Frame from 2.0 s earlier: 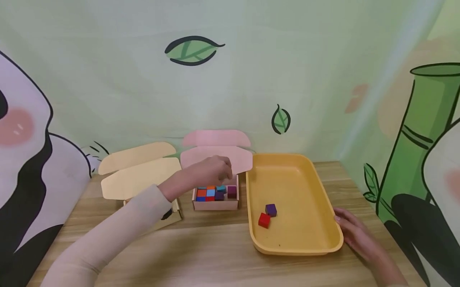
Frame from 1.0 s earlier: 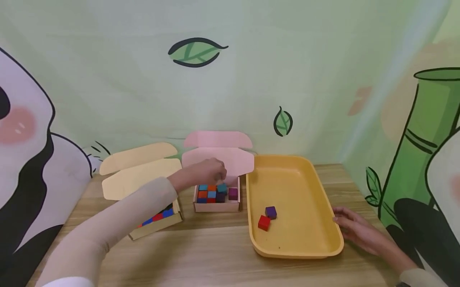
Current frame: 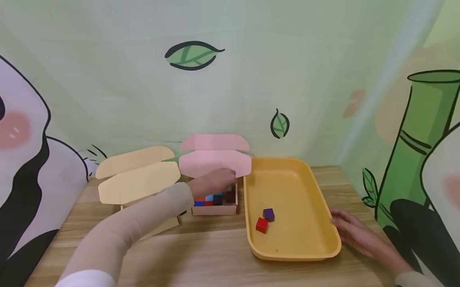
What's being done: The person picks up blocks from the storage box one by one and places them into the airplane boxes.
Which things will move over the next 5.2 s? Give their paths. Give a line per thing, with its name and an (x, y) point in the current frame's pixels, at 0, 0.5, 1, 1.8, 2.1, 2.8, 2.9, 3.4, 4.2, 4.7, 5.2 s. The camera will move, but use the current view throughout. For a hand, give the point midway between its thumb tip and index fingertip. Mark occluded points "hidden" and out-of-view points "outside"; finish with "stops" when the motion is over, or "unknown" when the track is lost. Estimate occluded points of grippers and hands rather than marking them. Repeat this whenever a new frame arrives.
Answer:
purple cube block: (269, 214) (269, 214) (269, 214) (269, 214) (269, 214) (268, 216) (268, 216) (286, 209) (247, 187) (223, 189) (229, 193)
left hand: (229, 184) (229, 183) (229, 187) (233, 183) (235, 181) (267, 209) (267, 209) (281, 200) (246, 183) (223, 184) (231, 188)

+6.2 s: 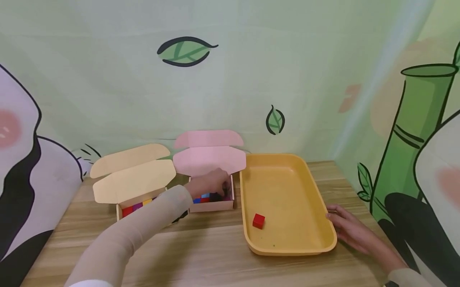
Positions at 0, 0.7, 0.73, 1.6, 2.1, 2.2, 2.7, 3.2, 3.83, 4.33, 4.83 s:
red cube block: (259, 221) (259, 221) (259, 221) (259, 221) (256, 223) (255, 223) (267, 217) (269, 194) (215, 195) (213, 199) (214, 199)
left hand: (225, 189) (214, 183) (214, 183) (239, 193) (258, 219) (257, 218) (263, 209) (264, 191) (219, 189) (217, 195) (211, 186)
right hand: (314, 205) (314, 205) (314, 205) (314, 204) (314, 205) (314, 205) (314, 204) (314, 205) (314, 205) (314, 205) (304, 197)

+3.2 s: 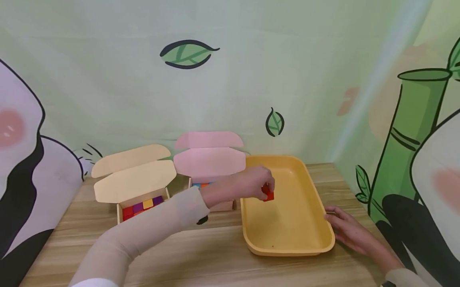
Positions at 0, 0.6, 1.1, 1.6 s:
red cube block: (268, 195) (215, 195) (213, 199) (214, 200)
left hand: (263, 191) (219, 190) (217, 196) (211, 186)
right hand: (312, 206) (313, 206) (312, 206) (303, 198)

